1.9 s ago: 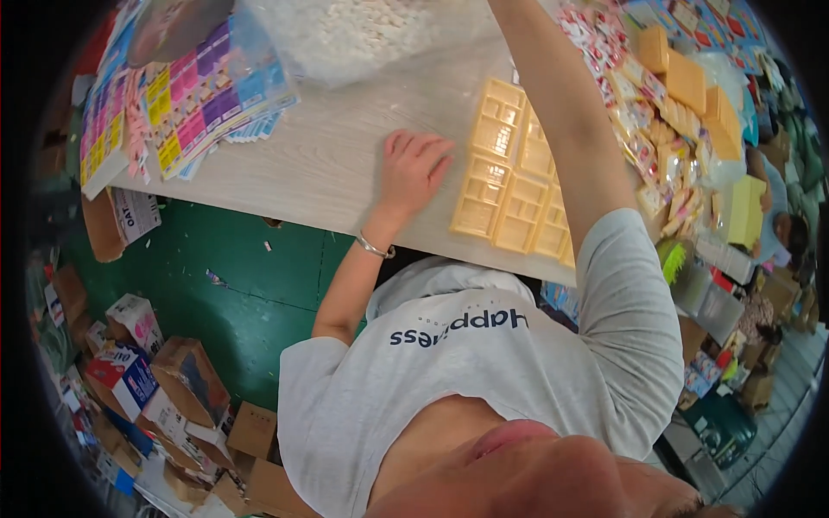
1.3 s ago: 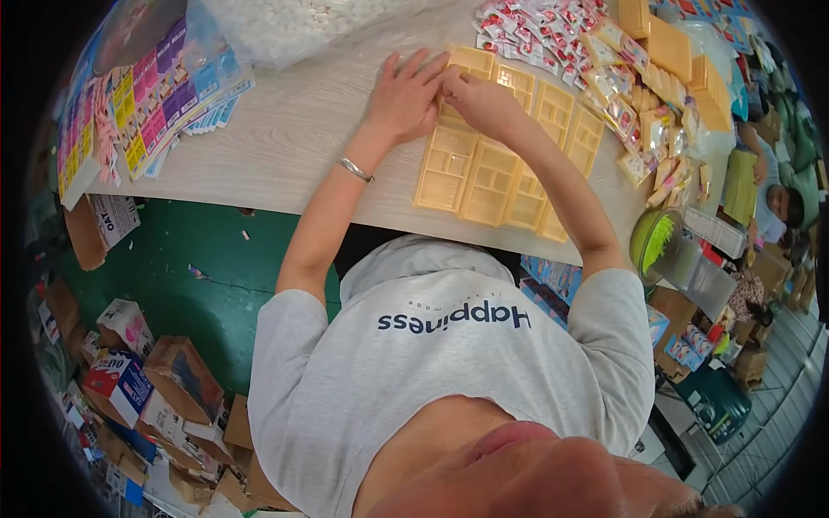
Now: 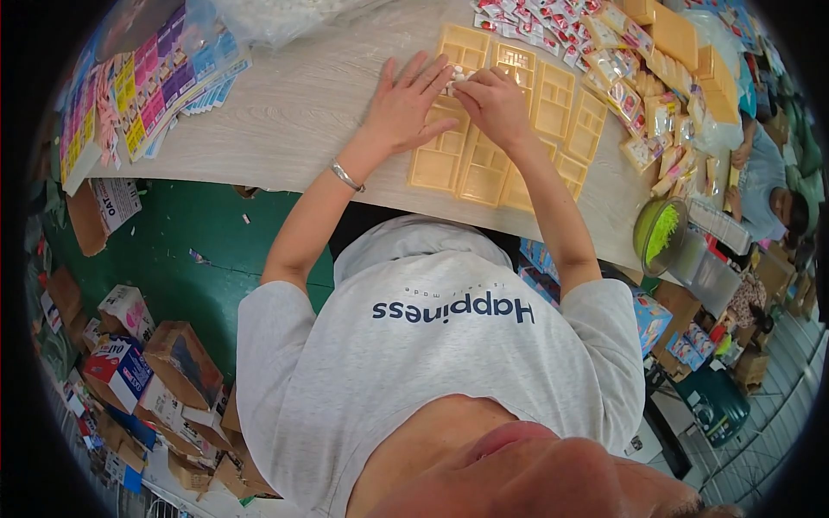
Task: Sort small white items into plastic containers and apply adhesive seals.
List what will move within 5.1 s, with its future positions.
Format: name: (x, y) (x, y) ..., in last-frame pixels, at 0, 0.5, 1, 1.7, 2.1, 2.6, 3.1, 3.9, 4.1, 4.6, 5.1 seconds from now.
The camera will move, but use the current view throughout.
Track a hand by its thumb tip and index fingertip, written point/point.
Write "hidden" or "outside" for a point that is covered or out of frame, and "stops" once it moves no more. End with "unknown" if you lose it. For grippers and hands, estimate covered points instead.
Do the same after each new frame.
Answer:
handful of small white pieces: hidden hidden hidden hidden hidden (526, 103) (536, 103) (536, 103) (536, 103) (520, 97) (506, 93)
right hand: (457, 93)/(459, 87) outside outside outside (499, 75)/(500, 67) (522, 71)/(508, 78) (552, 68)/(525, 75) (527, 118)/(529, 110) (550, 117)/(556, 112) (524, 94)/(527, 88) (511, 87)/(513, 74)

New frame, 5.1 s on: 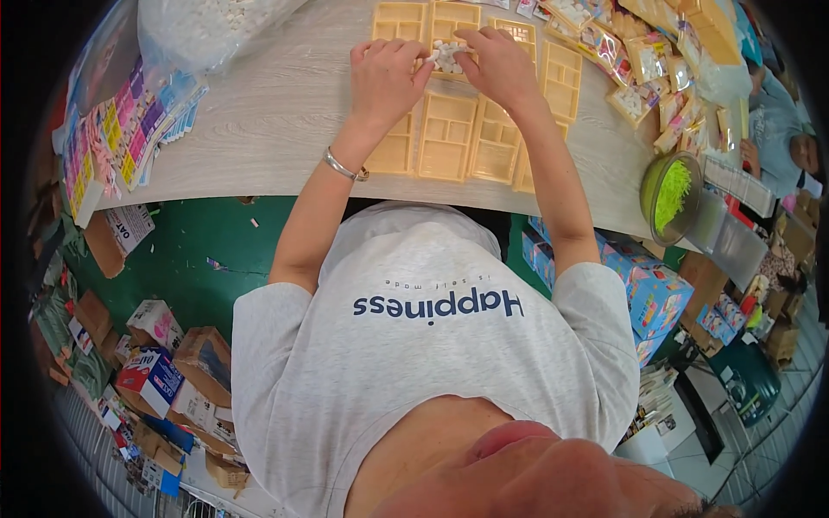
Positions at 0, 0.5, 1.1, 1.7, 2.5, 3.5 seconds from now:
left hand: (430, 62)/(423, 57) (445, 69)/(445, 62) (509, 86)/(510, 64) (443, 90)/(418, 37) (346, 85)/(338, 65) (515, 112)/(519, 67)
right hand: (460, 51)/(460, 37) (505, 44)/(506, 32) (534, 83)/(532, 71) outside outside (599, 54)/(577, 51)

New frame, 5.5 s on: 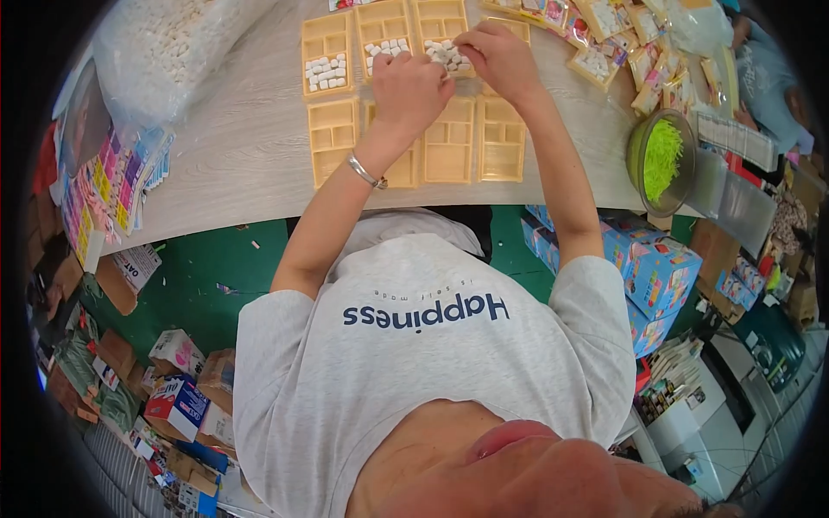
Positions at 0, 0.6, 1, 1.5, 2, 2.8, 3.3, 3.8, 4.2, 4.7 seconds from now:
handful of small white pieces: hidden hidden hidden hidden (500, 65) (520, 75) (514, 75) stops
left hand: (450, 78)/(436, 74) (473, 95)/(450, 41) (299, 109)/(278, 87) (307, 134)/(295, 109) (492, 75)/(493, 35) (501, 106)/(508, 58) (494, 95)/(499, 55) (479, 125)/(478, 72) (469, 153)/(471, 104) (484, 156)/(485, 149)
right hand: (459, 47)/(455, 40) outside (210, 2)/outside outside (502, 67)/(511, 62) (526, 46)/(513, 47) (541, 42)/(523, 42) (516, 116)/(500, 122) (512, 145)/(497, 138) (558, 117)/(550, 104)

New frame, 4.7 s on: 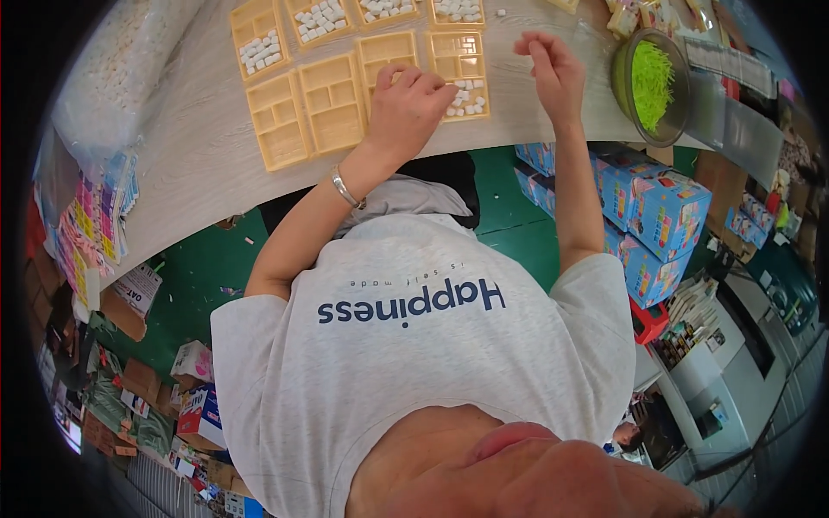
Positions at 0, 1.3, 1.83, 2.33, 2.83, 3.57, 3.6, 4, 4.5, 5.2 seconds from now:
yellow plastic compartment tray: (457, 5) (457, 5) outside outside outside outside stops
left hand: (446, 102)/(445, 94) (443, 9)/(434, 6) (469, 54)/outside (387, 54)/(357, 14) (327, 79)/(305, 48) (418, 39)/outside (416, 42)/outside (437, 119)/(433, 67) (470, 142)/(464, 77) (242, 154)/(204, 143)
right hand: (521, 47)/(511, 36) (468, 13)/(470, 10) outside outside outside (462, 26)/(462, 24) (465, 39)/(465, 37) (472, 106)/(467, 96) (499, 48)/(492, 38) (140, 26)/(151, 10)

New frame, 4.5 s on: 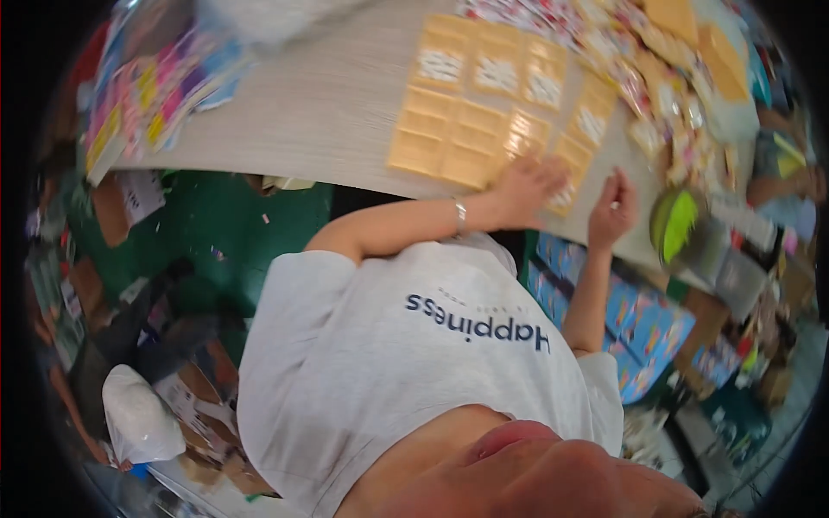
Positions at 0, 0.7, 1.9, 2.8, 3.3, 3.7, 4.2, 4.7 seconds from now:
handful of small white pieces: hidden hidden (405, 147) (411, 145) (425, 148) (416, 137) stops
left hand: (546, 226)/(566, 176) (370, 133)/(343, 99) (412, 162)/(410, 107) (394, 166)/(385, 130) (432, 148)/(431, 130) (451, 177)/(436, 122) (446, 178)/(432, 122) (443, 177)/(414, 111)
right hand: (608, 171)/(608, 162) outside (432, 156)/(414, 130) (440, 150)/(442, 142) (454, 123)/(455, 117) (444, 113)/(449, 110) (441, 133)/(443, 124) outside

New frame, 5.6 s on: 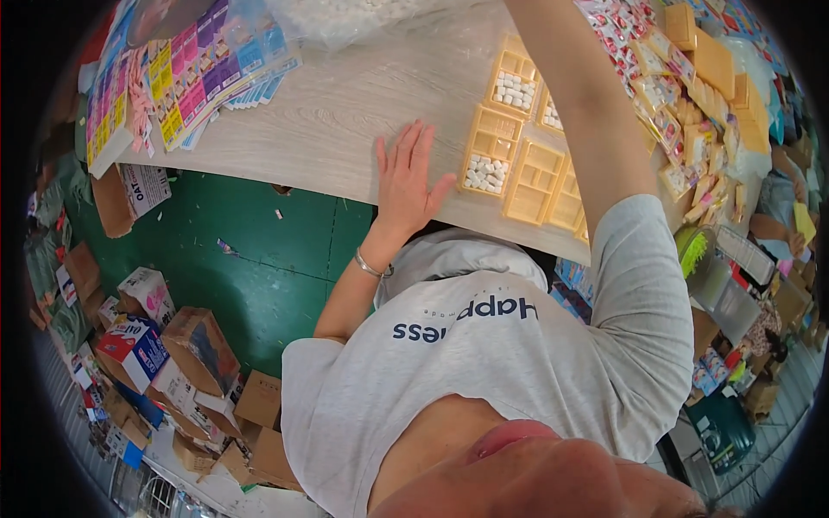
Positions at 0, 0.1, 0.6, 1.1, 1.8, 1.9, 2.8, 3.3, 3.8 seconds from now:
handful of small white pieces: hidden hidden (515, 194) (538, 199) (531, 193) (533, 196) (530, 195) (529, 192) (529, 188)
left hand: (451, 178)/(422, 130) (454, 174)/(431, 128) (493, 170)/(511, 142) (510, 206)/(527, 181) (516, 227)/(521, 181) (517, 227)/(521, 185) (513, 203)/(515, 190) (533, 225)/(537, 172) (501, 200)/(484, 138)
right hand: outside outside (506, 187)/(510, 181) (555, 202)/(558, 187) (549, 185)/(554, 175) (549, 187)/(554, 178) (543, 187)/(546, 183) (556, 167)/(559, 162) outside

